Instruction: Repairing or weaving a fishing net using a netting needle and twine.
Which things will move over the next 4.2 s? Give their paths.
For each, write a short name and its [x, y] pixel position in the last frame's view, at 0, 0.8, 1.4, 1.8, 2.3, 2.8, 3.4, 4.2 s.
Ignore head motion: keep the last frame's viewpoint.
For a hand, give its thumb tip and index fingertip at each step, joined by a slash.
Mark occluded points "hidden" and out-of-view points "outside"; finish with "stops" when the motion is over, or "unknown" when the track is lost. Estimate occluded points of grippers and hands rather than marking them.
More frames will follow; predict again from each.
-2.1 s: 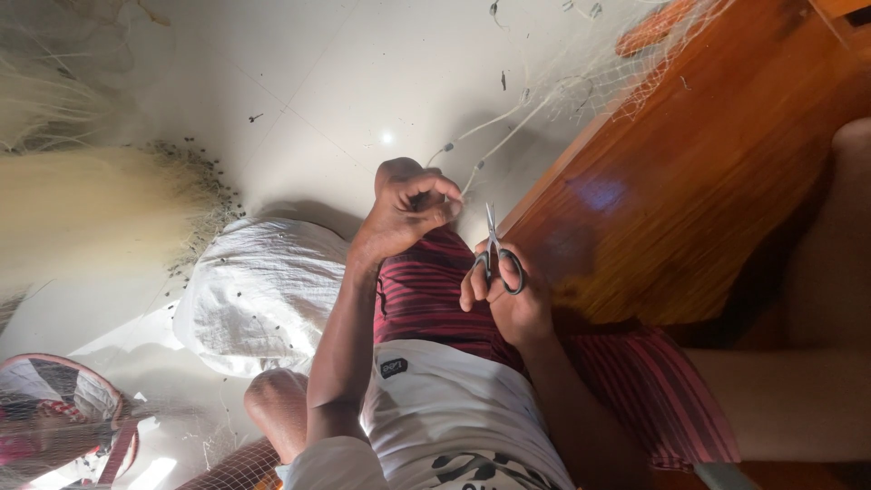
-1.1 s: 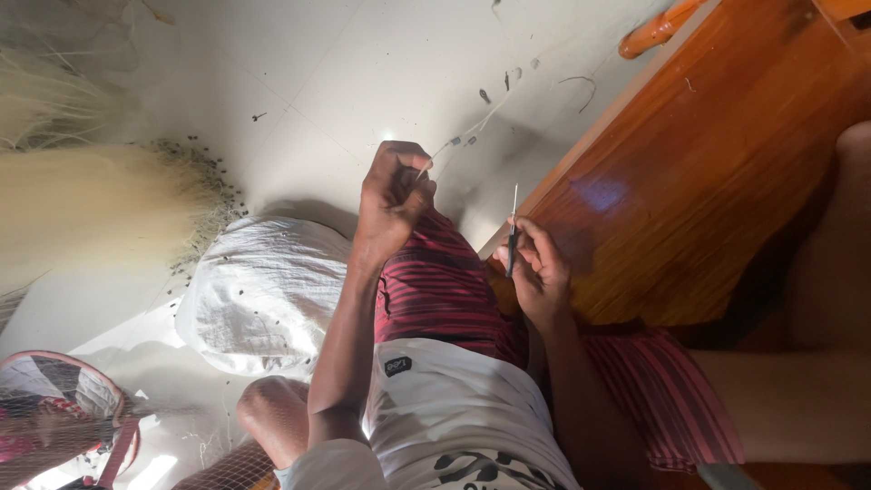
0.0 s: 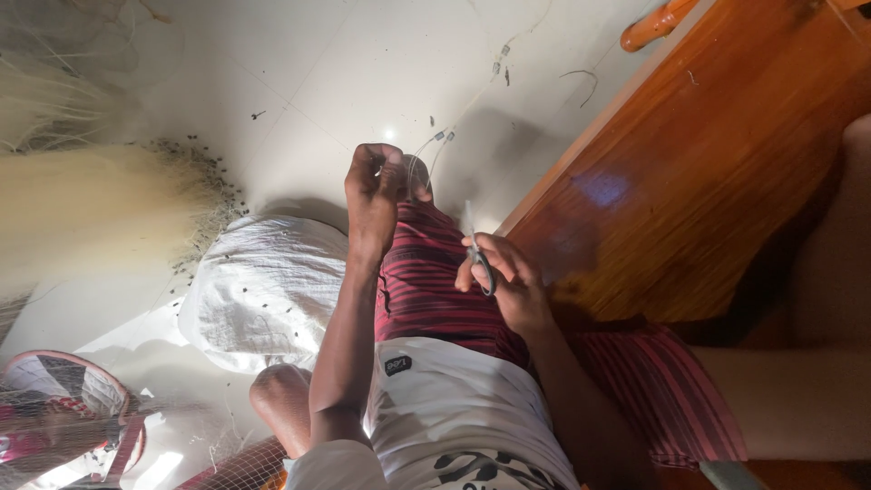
small black-handled scissors: [476, 253] [451, 207] [472, 211] [630, 223] [616, 215] stops
fishing net with weighted line: [446, 135] [474, 135] [490, 139] [482, 134] [497, 140] [482, 116] [508, 115] [529, 41]
left hand: [392, 156]/[398, 156] [426, 174]/[433, 186] [426, 180]/[437, 195] [404, 175]/[422, 194] [453, 189]/[448, 190] [442, 185]/[462, 180] [452, 191]/[474, 196] [485, 49]/[503, 73]
right hand: [473, 265]/[464, 237] [460, 215]/[431, 209] [478, 224]/[455, 205] [638, 211]/[640, 209] [613, 210]/[626, 210] [534, 186]/[539, 173] [428, 199]/[427, 176] [385, 284]/[360, 268]

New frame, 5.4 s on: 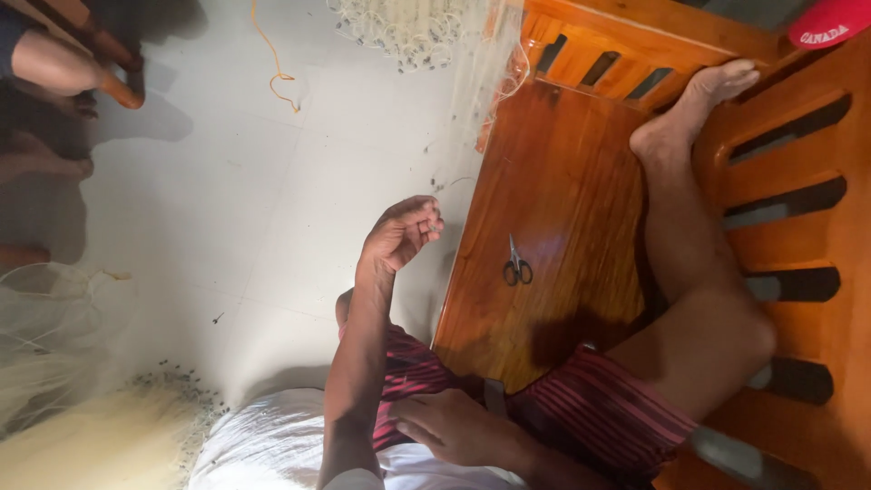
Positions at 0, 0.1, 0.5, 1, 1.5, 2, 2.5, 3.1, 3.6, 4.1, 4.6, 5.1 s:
fishing net with weighted line: [435, 184] [429, 182] [393, 176] [363, 207] [354, 215] [360, 215] [350, 213] [357, 212] [345, 215] [357, 211] stops
dark netting needle: hidden hidden hidden [591, 321] [596, 327] [593, 338] [588, 306] [578, 324] [598, 313] [597, 300] [585, 318] [574, 345]
left hand: [429, 211]/[432, 201] [417, 209]/[421, 206] [372, 225]/[371, 230] [341, 279]/[335, 276] [349, 281]/[339, 278] [353, 281]/[342, 279] [336, 282]/[329, 283] [322, 275]/[321, 277] [332, 274]/[324, 273] [344, 268]/[338, 267] [352, 272]/[343, 269] [332, 271]/[326, 274]
right hand: [403, 431]/[392, 421] [428, 429]/[410, 414] [508, 408]/[490, 394] [576, 333]/[574, 304] [586, 332]/[574, 316] [575, 350]/[569, 333] [581, 314]/[569, 296] [560, 330]/[553, 315] [592, 290]/[584, 296] [601, 288]/[589, 296] [572, 322]/[565, 312] [552, 340]/[551, 351]

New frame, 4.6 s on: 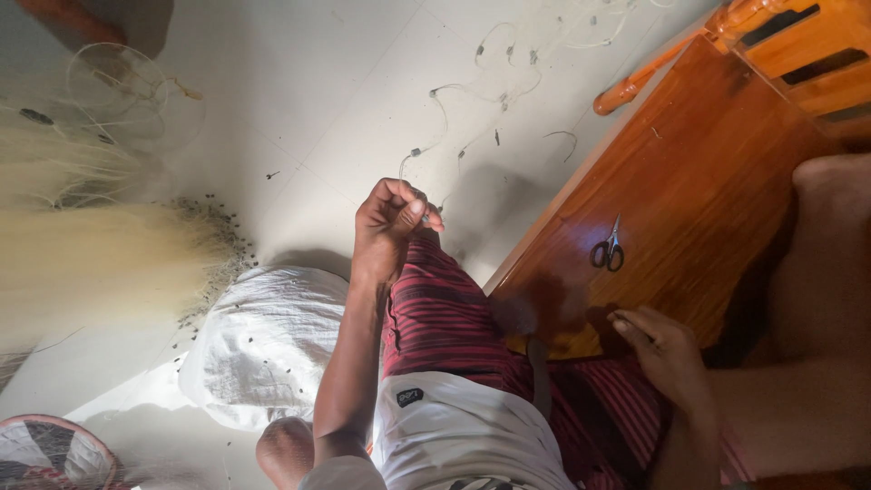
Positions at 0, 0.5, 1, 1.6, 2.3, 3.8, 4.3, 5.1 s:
fishing net with weighted line: [452, 140] [449, 138] [471, 152] [451, 149] [455, 164] [467, 162] stops
dark netting needle: [634, 328] [611, 350] [608, 261] [455, 200] [445, 228] [510, 249] [504, 279] [532, 293]
left hand: [422, 204]/[414, 198] [396, 195]/[388, 196] [415, 212]/[410, 209] [409, 224]/[404, 223] [411, 226]/[409, 226] [427, 240]/[418, 228] [429, 237]/[419, 225] [430, 224]/[426, 220]
right hand: [618, 327]/[612, 314] [590, 337]/[583, 347] [604, 266]/[598, 249] [466, 191]/[439, 194] [449, 217]/[446, 232] [511, 252]/[503, 236] [505, 277]/[507, 233] [514, 302]/[523, 271]

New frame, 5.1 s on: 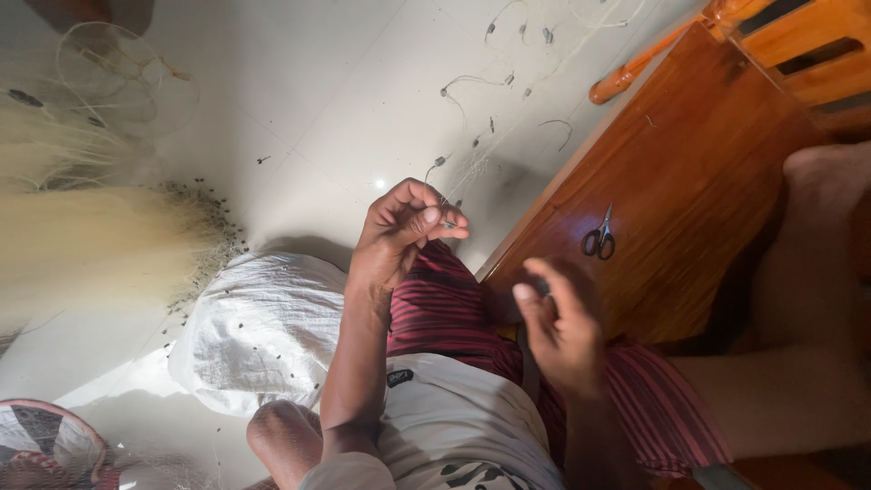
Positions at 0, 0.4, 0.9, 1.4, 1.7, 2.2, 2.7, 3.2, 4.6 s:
fishing net with weighted line: [476, 147] [477, 147] [481, 153] [479, 154] [482, 159] [487, 159] [492, 167] [503, 169] [518, 169]
dark netting needle: [539, 286] [568, 357] [634, 371] [515, 317] [499, 327] [483, 331] [464, 332] [454, 314] [456, 297]
left hand: [438, 212]/[435, 207] [431, 203]/[430, 198] [430, 212]/[429, 205] [441, 227]/[435, 209] [448, 235]/[433, 218] [437, 235]/[416, 221] [444, 245]/[437, 236] [442, 242]/[436, 234] [456, 224]/[455, 222]
right hand: [520, 294]/[530, 263] [537, 357]/[537, 347] [630, 381]/[625, 390] [493, 318]/[488, 309] [480, 328]/[476, 322] [466, 335]/[465, 330] [454, 326]/[456, 335] [454, 311]/[457, 318] [457, 295]/[460, 300]

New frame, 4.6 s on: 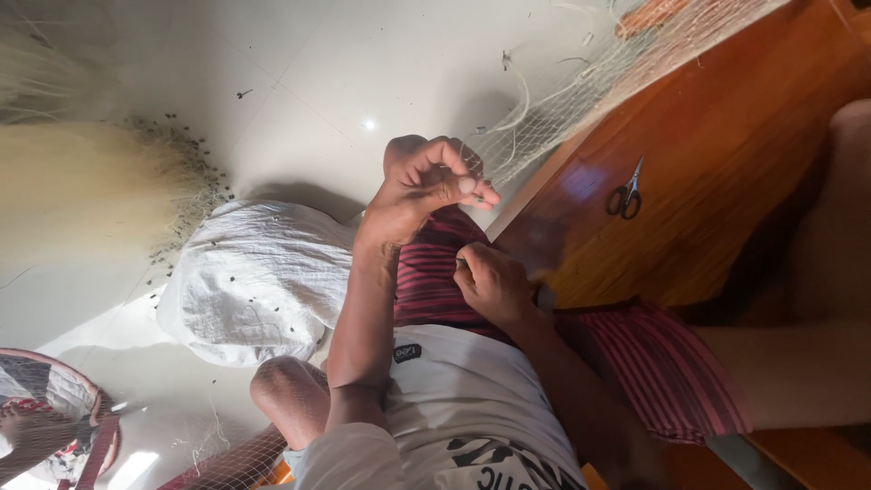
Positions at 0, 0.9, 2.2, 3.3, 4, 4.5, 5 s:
fishing net with weighted line: [538, 125] [519, 118] [498, 123] [510, 120] [515, 128] [523, 124] [523, 129]
dark netting needle: [461, 264] [555, 318] [837, 274] [513, 195] [477, 200] [478, 225] [503, 203]
left hand: [466, 186]/[465, 184] [462, 204]/[454, 178] [448, 207]/[434, 174] [469, 169]/[456, 166] [471, 187]/[462, 170] [479, 189]/[469, 174] [466, 187]/[460, 172]
right hand: [463, 262]/[465, 267] [521, 320]/[522, 324] [790, 290]/[769, 265] [524, 199]/[506, 180] [493, 198]/[487, 197] [468, 244]/[469, 245] [519, 198]/[509, 195]

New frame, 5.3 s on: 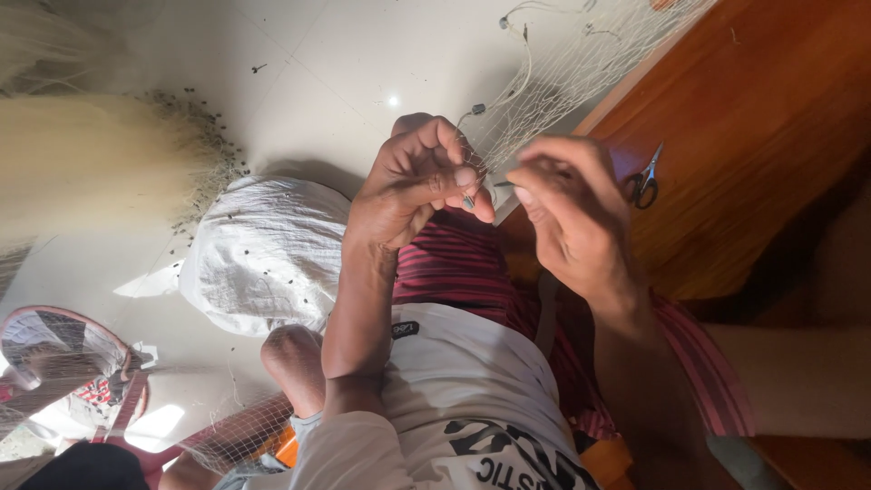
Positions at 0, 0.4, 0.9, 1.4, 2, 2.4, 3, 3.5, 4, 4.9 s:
fishing net with weighted line: [531, 112] [522, 111] [524, 109] [533, 115] [527, 110] [531, 111] [530, 111] [538, 117] [526, 100] [512, 81]
dark netting needle: [506, 184] [532, 193] [502, 184] [488, 194] [690, 348] [595, 283] [720, 303] [547, 276] [579, 262] [569, 301]
left hand: [467, 180]/[458, 162] [467, 172]/[458, 156] [473, 175]/[459, 161] [476, 180]/[467, 166] [469, 175]/[454, 164] [467, 186]/[455, 167] [468, 180]/[454, 167] [486, 179]/[479, 182] [475, 174]/[464, 181] [460, 153]/[448, 167]
right hand: [514, 183]/[508, 173] [541, 195]/[545, 181] [520, 192]/[510, 179] [507, 190]/[499, 184] [651, 358]/[706, 342] [556, 295]/[543, 282] [690, 318]/[693, 295] [515, 268]/[508, 266] [559, 266]/[555, 266] [544, 312]/[536, 306]

